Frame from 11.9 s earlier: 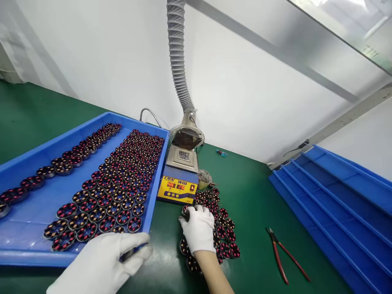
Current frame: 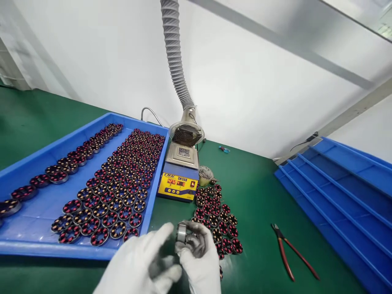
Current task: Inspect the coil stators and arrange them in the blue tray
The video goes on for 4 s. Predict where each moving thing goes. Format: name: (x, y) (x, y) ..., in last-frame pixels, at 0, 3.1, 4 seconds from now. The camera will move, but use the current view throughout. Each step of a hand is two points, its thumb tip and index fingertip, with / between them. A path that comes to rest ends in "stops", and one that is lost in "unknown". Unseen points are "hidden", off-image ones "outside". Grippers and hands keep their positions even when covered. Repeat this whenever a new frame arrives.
round coil stator with red and copper windings: (184, 234) (167, 253) (164, 254)
left hand: (174, 255)/(171, 229) (164, 267)/(164, 240) (176, 265)/(183, 241)
right hand: (174, 242)/(184, 225) (174, 251)/(170, 230) (182, 245)/(169, 227)

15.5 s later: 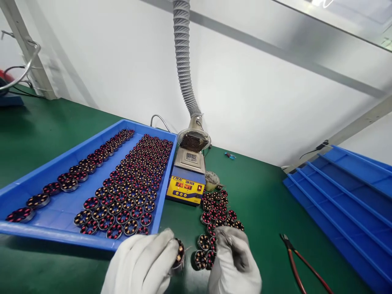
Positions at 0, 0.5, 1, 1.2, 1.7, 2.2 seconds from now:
round coil stator with red and copper windings: (177, 254) (174, 276) (175, 259) (177, 257) (181, 252) (181, 261)
right hand: (213, 236)/(215, 243) (177, 266)/(183, 258) (219, 229)/(226, 237) (191, 244)/(191, 230) (190, 251)/(178, 231) (192, 249)/(175, 232)

